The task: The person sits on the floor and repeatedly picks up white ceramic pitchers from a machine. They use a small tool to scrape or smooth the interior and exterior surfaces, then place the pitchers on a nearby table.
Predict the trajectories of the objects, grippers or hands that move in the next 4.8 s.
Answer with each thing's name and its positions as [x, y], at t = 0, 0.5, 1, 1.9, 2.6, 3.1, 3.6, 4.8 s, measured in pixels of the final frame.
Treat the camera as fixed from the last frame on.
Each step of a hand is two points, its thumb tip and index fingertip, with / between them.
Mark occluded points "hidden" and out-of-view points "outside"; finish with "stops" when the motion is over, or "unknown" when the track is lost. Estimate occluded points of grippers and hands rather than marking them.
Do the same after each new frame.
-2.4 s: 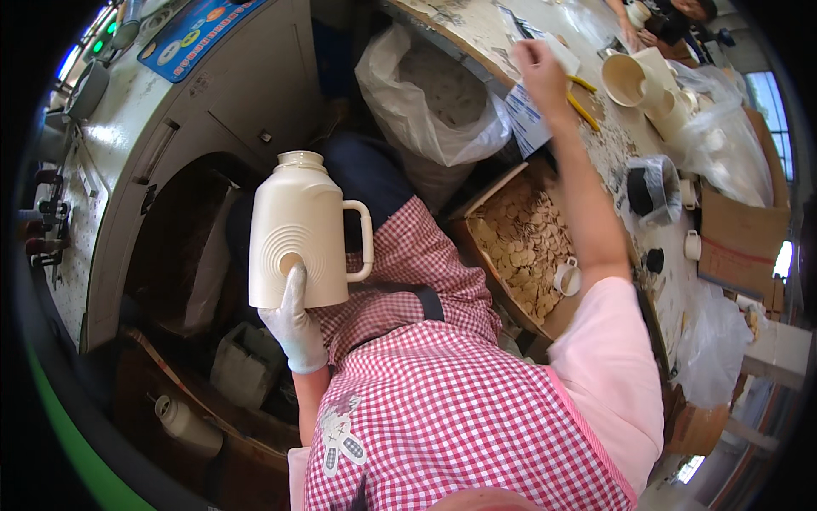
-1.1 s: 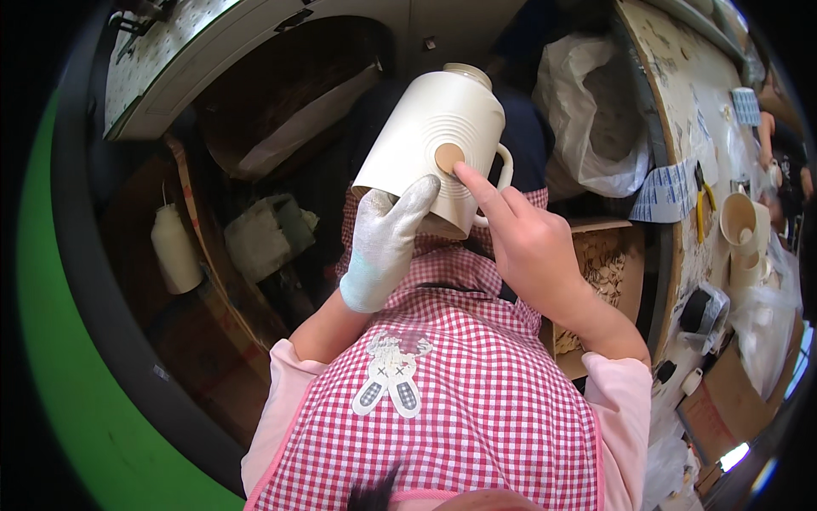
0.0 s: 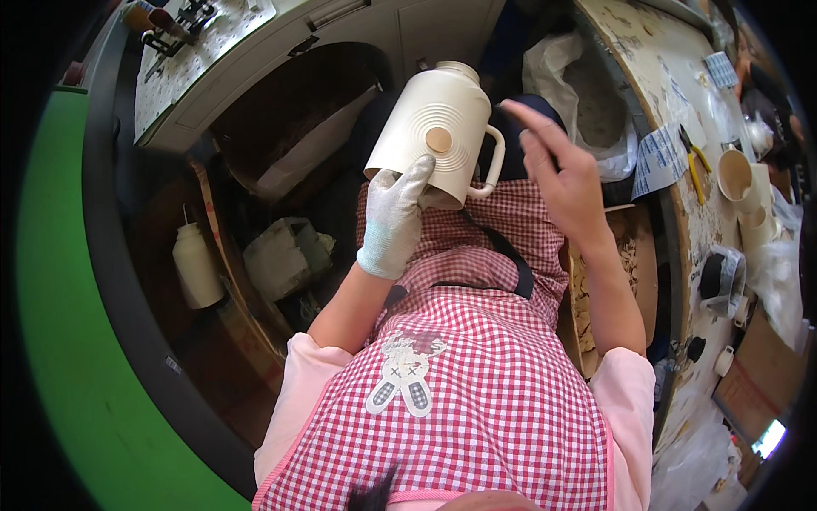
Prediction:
cream plastic pitcher shell: [431, 134] [437, 139] [438, 130] [465, 111] [105, 37] [139, 27] [151, 29] [149, 7]
yellow-handled trimming knife: [506, 112] hidden hidden [580, 108] [666, 95] stops
round tan disc: [438, 141] [449, 139] [448, 134] [420, 156] hidden hidden hidden hidden
left hand: [427, 156]/[431, 142] [436, 155]/[438, 142] [434, 147]/[434, 139] [376, 146]/[385, 122] unknown
right hand: [516, 146]/[502, 112] [483, 176]/[459, 142] [496, 148]/[479, 116] [576, 57]/[548, 52] [580, 66]/[576, 52] [504, 111]/[503, 99] [503, 110]/[500, 100] [522, 145]/[516, 130]

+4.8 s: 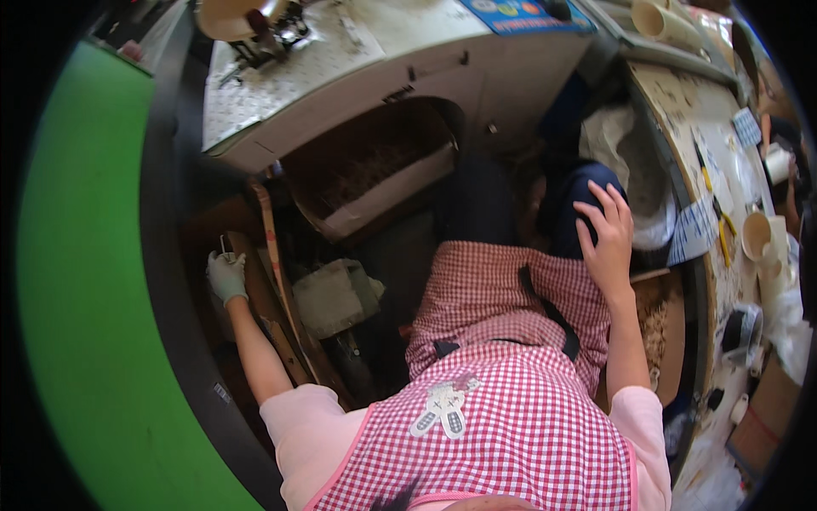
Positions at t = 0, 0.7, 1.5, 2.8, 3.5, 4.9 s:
cream plastic pitcher shell: [227, 291] [265, 278] [545, 253] [440, 262] [433, 275] [396, 193]
yellow-handled trimming knife: [705, 176] [705, 176] [705, 176] [505, 253] [525, 321] [504, 252]
cream plastic sprue: hidden [262, 278] [508, 253] [513, 304] [491, 336] [437, 222]
left hand: [241, 256]/[226, 259] [287, 293]/[256, 279] [521, 284]/[499, 252] [506, 300]/[498, 284] [488, 320]/[481, 306] [445, 211]/[423, 208]
right hand: [585, 220]/[582, 205] [534, 217]/[525, 204] [562, 295]/[550, 292] [501, 266]/[516, 265] [499, 307]/[517, 331] [493, 231]/[507, 267]

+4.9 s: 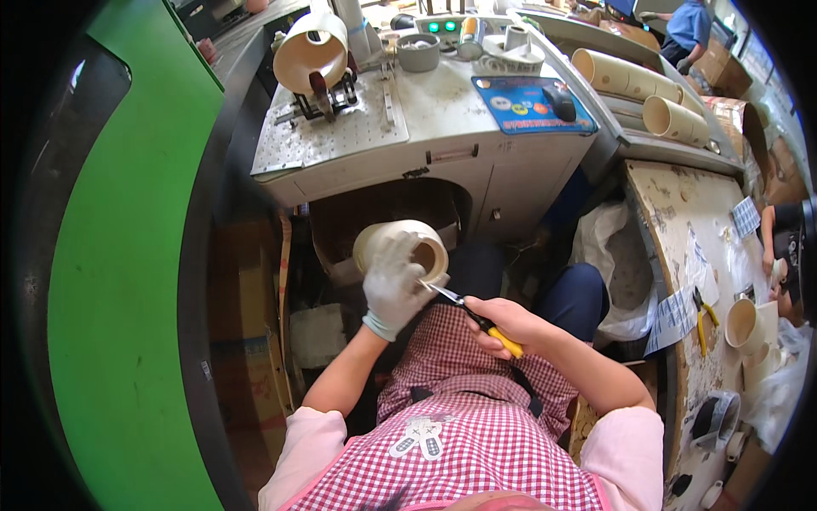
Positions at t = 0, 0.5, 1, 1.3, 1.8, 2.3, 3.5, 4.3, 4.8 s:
cream plastic pitcher shell: [313, 54] [313, 54] [313, 54] [313, 54] [313, 54] [313, 54] [313, 54] [315, 52] [637, 49]
cream plastic pitcher shell: [398, 253] [375, 221] [422, 283] [438, 279] [435, 263] [471, 293] [539, 269] [498, 318] [502, 303]
yellow-handled trimming knife: [476, 318] [570, 291] [685, 230] [693, 242] stops
left hand: [436, 278]/[418, 271] [393, 232]/[377, 228] [382, 242]/[371, 248] [402, 253]/[390, 246] [425, 279]/[405, 259] [482, 325]/[461, 234] [448, 276]/[449, 292] [453, 331]/[483, 312] [443, 320]/[474, 301]
right hand: [472, 300]/[477, 332] [577, 271]/[562, 296] [675, 231]/[683, 230] [612, 284]/[611, 288] [616, 291]/[615, 293] [583, 271]/[578, 247] [613, 240]/[597, 251] [340, 36]/[349, 37] [643, 75]/[634, 78]

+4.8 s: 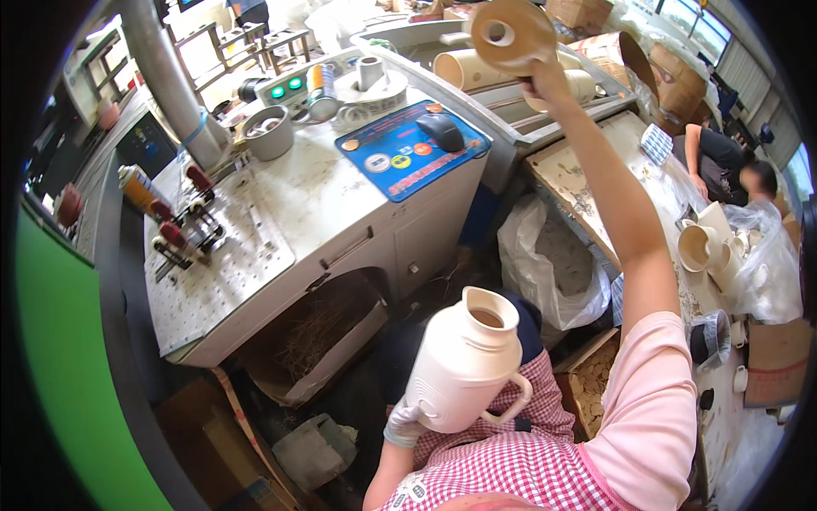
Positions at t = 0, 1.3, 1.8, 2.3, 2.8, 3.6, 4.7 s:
cream plastic pitcher shell: [513, 36] [550, 89] [557, 100] [557, 100] [557, 100] hidden hidden
cream plastic pitcher shell: [463, 364] [472, 349] [466, 345] [445, 357] [457, 364] [464, 357] [467, 362]
round tan disc: hidden hidden hidden hidden hidden [486, 374] [482, 391]
left hand: [417, 411]/[434, 371] [427, 388]/[438, 362] [423, 384]/[431, 355] [428, 406]/[418, 386] [443, 395]/[442, 371] [461, 389]/[458, 366] [473, 394]/[459, 377]
right hand: [523, 62]/[514, 68] [543, 74]/[548, 84] [557, 129]/[550, 120] [606, 368]/[605, 368] [573, 364]/[579, 365] [497, 370]/[487, 357] [482, 386]/[499, 379]

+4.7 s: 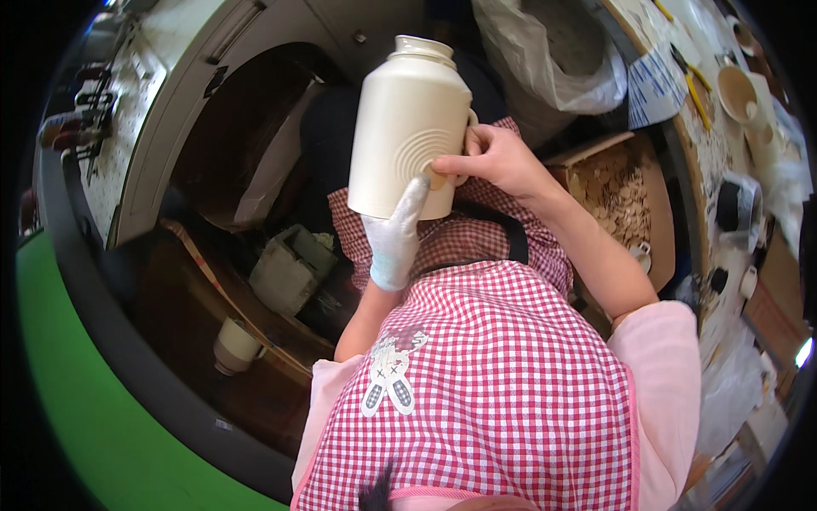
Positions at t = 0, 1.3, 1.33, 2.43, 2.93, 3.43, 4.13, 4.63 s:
cream plastic pitcher shell: [408, 132] [386, 131] [387, 130] [383, 131] [378, 138] [377, 122] [394, 101] [239, 157]
yellow-handled trimming knife: [661, 8] hidden hidden [579, 73] [566, 137] [546, 206] [518, 81] hidden
round tan disc: [434, 174] [383, 162] [381, 162] [369, 143] [382, 149] [397, 127] [346, 182] [292, 219]
left hand: [418, 178]/[402, 155] [385, 179]/[372, 154] [387, 175]/[371, 149] [350, 168]/[360, 142] [368, 179]/[371, 152] [402, 155]/[403, 144] [301, 173]/[319, 145] [190, 241]/[191, 205]
right hand: [433, 166]/[462, 157] [397, 166]/[439, 134] [394, 165]/[437, 133] [549, 13]/[521, 9] [440, 183]/[394, 151] [456, 170]/[405, 133] [476, 52]/[468, 26] outside

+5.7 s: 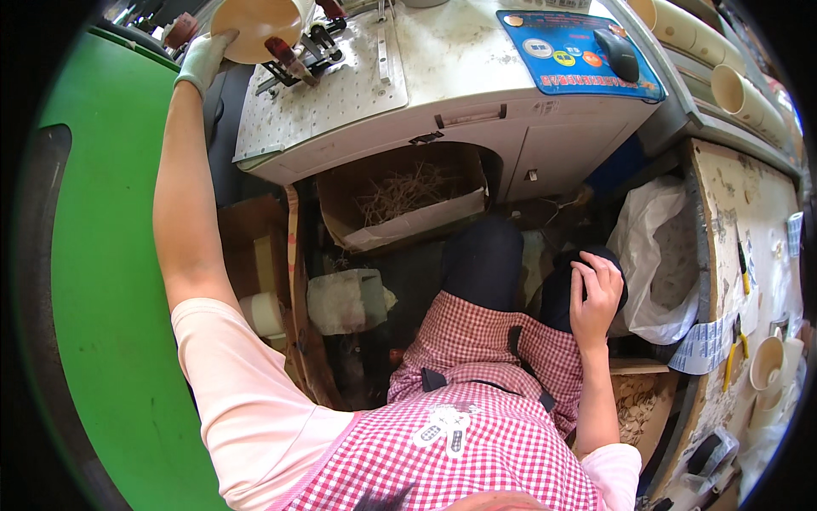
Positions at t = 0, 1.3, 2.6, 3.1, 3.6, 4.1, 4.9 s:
cream plastic pitcher shell: [262, 316] [268, 303] [306, 319] [526, 390] [522, 372] [435, 312] [416, 319]
yellow-handled trimming knife: [743, 266] [743, 266] [743, 266] [743, 266] [738, 240] [666, 273] [506, 324]
left hand: [236, 28]/[236, 27] [273, 301]/[262, 294] [288, 327]/[301, 322] [492, 393]/[487, 300] [497, 382]/[498, 347] [448, 338]/[430, 312] [485, 354]/[482, 342]
right hand: [579, 271]/[580, 266] [605, 323]/[602, 325] [502, 282]/[485, 269] [542, 393]/[544, 303] [739, 247]/[740, 238] [685, 258]/[670, 247] [507, 321]/[518, 340]

